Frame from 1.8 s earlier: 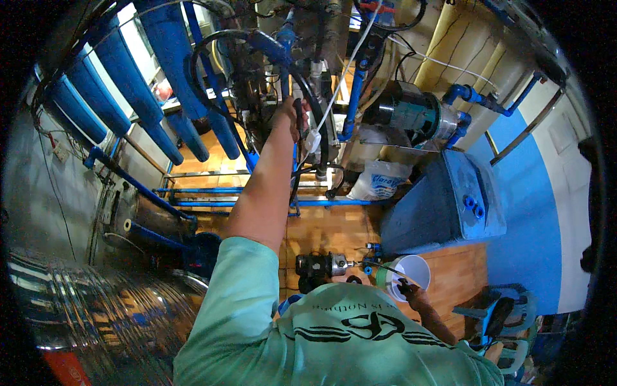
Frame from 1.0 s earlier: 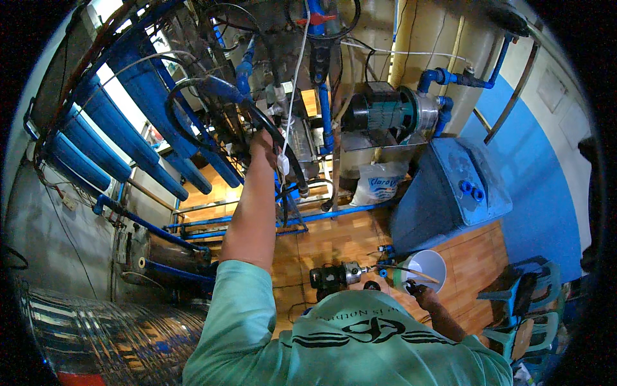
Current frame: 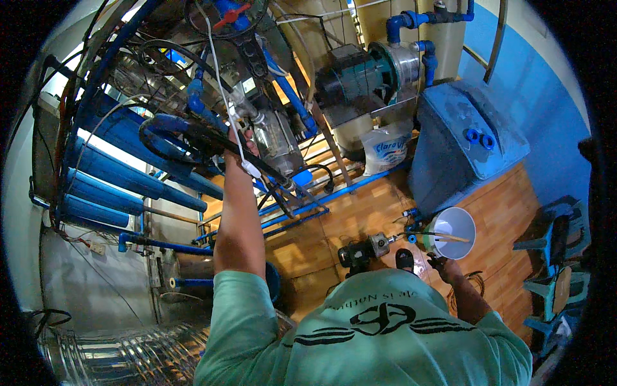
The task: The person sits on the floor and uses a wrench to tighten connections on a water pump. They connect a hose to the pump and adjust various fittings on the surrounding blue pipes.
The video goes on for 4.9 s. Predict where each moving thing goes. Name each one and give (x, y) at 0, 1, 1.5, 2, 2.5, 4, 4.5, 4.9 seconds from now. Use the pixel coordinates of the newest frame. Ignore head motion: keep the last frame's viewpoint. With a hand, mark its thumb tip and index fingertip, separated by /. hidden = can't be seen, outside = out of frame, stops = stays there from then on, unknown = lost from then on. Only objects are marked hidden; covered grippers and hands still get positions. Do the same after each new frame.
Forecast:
adjustable steel wrench: (436, 262) (438, 256) (433, 244) (441, 256) (433, 252) (422, 277) (429, 241) (435, 248)
left hand: (229, 126)/(244, 127) (229, 127)/(240, 132) (239, 124)/(250, 127) (261, 118)/(270, 124) (155, 152)/(152, 145) (224, 24)/(228, 10) (230, 144)/(233, 148) (229, 119)/(239, 131)
right hand: (432, 264)/(433, 260) (438, 256)/(439, 255) (431, 250)/(431, 241) (441, 257)/(434, 251) (433, 259)/(433, 255) (421, 281)/(421, 277) (427, 243)/(429, 242) (435, 252)/(434, 250)

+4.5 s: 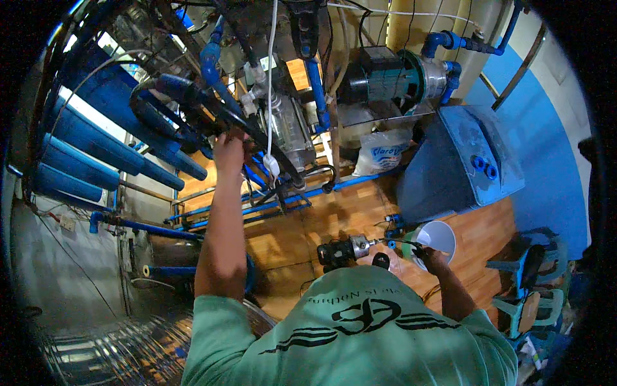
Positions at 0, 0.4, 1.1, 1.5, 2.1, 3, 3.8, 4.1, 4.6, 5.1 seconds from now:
adjustable steel wrench: (421, 253) (426, 260) (441, 268) (437, 269) (432, 272) (299, 206) (293, 223) (320, 250) (348, 279) (358, 277)
black hose with metal end fitting: (273, 183) (273, 183) (273, 183) (273, 183) (273, 183) (280, 185) (278, 187) (296, 242) (293, 256) (284, 260)
left hand: (242, 122)/(244, 127) (244, 93)/(252, 108) (237, 103)/(249, 107) (241, 100)/(255, 108) (242, 100)/(258, 109) (248, 101)/(260, 118) (268, 160)/(270, 161) (264, 178)/(259, 172) (333, 259)/(335, 248) (338, 266)/(338, 264)
right hand: (420, 255)/(421, 254) (426, 264)/(425, 262) (438, 270)/(438, 270) (434, 271)/(435, 272) (432, 276)/(425, 271) (296, 219)/(291, 205) (292, 211)/(282, 213) (316, 247)/(310, 245) (344, 248)/(343, 255) (350, 250)/(364, 249)

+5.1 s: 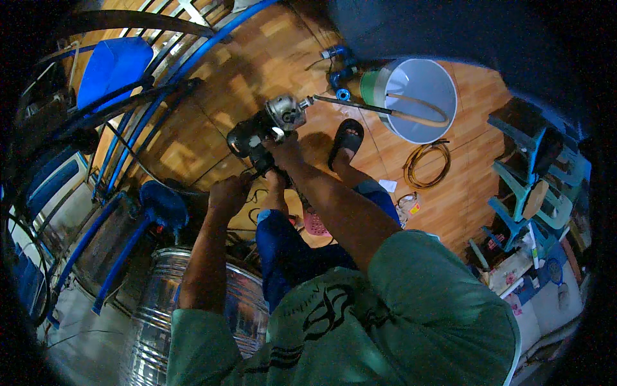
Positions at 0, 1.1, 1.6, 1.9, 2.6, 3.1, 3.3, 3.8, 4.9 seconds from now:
adjustable steel wrench: (292, 179) (304, 169) (340, 152) (316, 97) (309, 102) (313, 100) (315, 95) (306, 101) (311, 97)
black hose with metal end fitting: (188, 192) (172, 180) (197, 184) (195, 193) (188, 165) (189, 164) (182, 165) (211, 149) (197, 162)
left hand: (248, 184)/(249, 177) (248, 162)/(245, 161) (268, 151)/(268, 136) (294, 126)/(282, 115) (282, 113)/(271, 113) (281, 113)/(264, 111) (274, 122)/(266, 114) (283, 119)/(270, 117) (270, 117)/(262, 108)
right hand: (264, 139)/(289, 127) (267, 123)/(272, 135) (317, 125)/(319, 127) (304, 110)/(303, 99) (308, 118)/(309, 105) (313, 113)/(317, 104) (313, 112)/(318, 102) (308, 118)/(310, 105) (314, 116)/(314, 99)

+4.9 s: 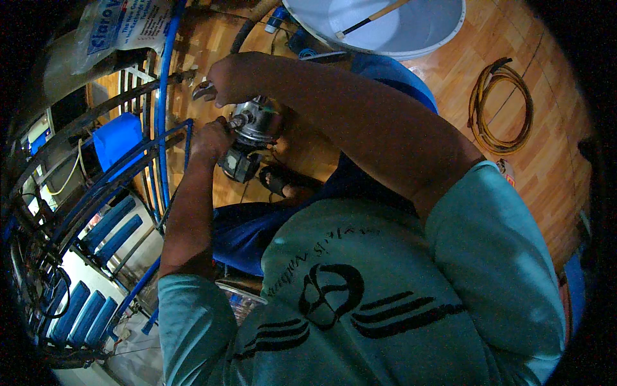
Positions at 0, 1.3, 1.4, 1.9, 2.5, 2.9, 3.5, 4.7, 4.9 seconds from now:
adjustable steel wrench: (205, 92) (212, 104) (214, 104) (212, 101) (213, 95) stops
black hose with metal end fitting: (172, 203) (161, 225) (161, 226) (159, 206) (161, 210) hidden hidden hidden hidden
left hand: (231, 131)/(224, 124) (236, 136)/(225, 137) (236, 136)/(224, 138) (231, 129)/(223, 133) (231, 129)/(225, 124) (233, 127)/(228, 134) (237, 126)/(224, 122) (241, 121)/(225, 124) (237, 124)/(224, 126)
right hand: (222, 110)/(222, 90) (228, 118)/(239, 103) (227, 120)/(238, 105) (229, 116)/(234, 101) (227, 108)/(233, 98) (227, 113)/(235, 98) (228, 110)/(234, 94) (227, 111)/(227, 96) (225, 109)/(226, 94)

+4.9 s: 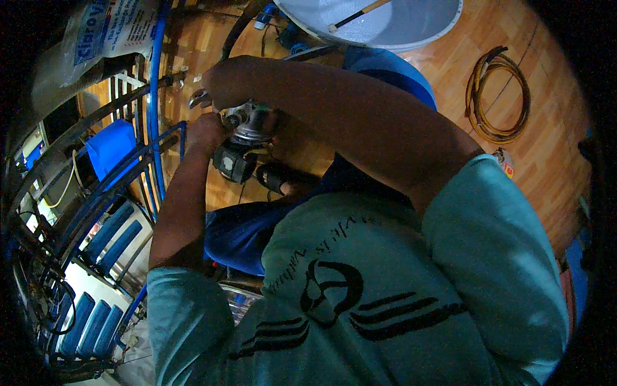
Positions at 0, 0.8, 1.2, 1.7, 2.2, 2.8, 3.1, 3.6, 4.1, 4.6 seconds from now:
adjustable steel wrench: (201, 99) (203, 99) (202, 99) (202, 101) (204, 98) (204, 96) (203, 98) (219, 98) hidden hidden
left hand: (230, 126)/(217, 128) (217, 134)/(213, 134) (224, 131)/(217, 137) (237, 116)/(225, 122) (229, 122)/(215, 126) (223, 129)/(215, 129) (231, 126)/(223, 140) (226, 137)/(214, 148) (222, 128)/(211, 135) (220, 128)/(211, 134)
right hand: (216, 113)/(216, 97) (214, 108)/(213, 101) (219, 116)/(215, 100) (220, 113)/(216, 96) (220, 114)/(216, 95) (222, 110)/(221, 95) (222, 107)/(224, 97) (233, 109)/(231, 103) unknown

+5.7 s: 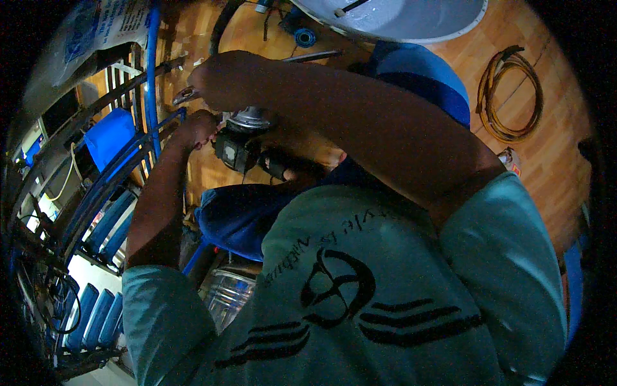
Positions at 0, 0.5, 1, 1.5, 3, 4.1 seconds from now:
adjustable steel wrench: hidden hidden hidden hidden (265, 92) (261, 113)
left hand: (220, 121)/(217, 130) (223, 118)/(217, 124) (222, 118)/(222, 125) (223, 120)/(219, 127) (198, 151)/(188, 145) (210, 139)/(201, 139)

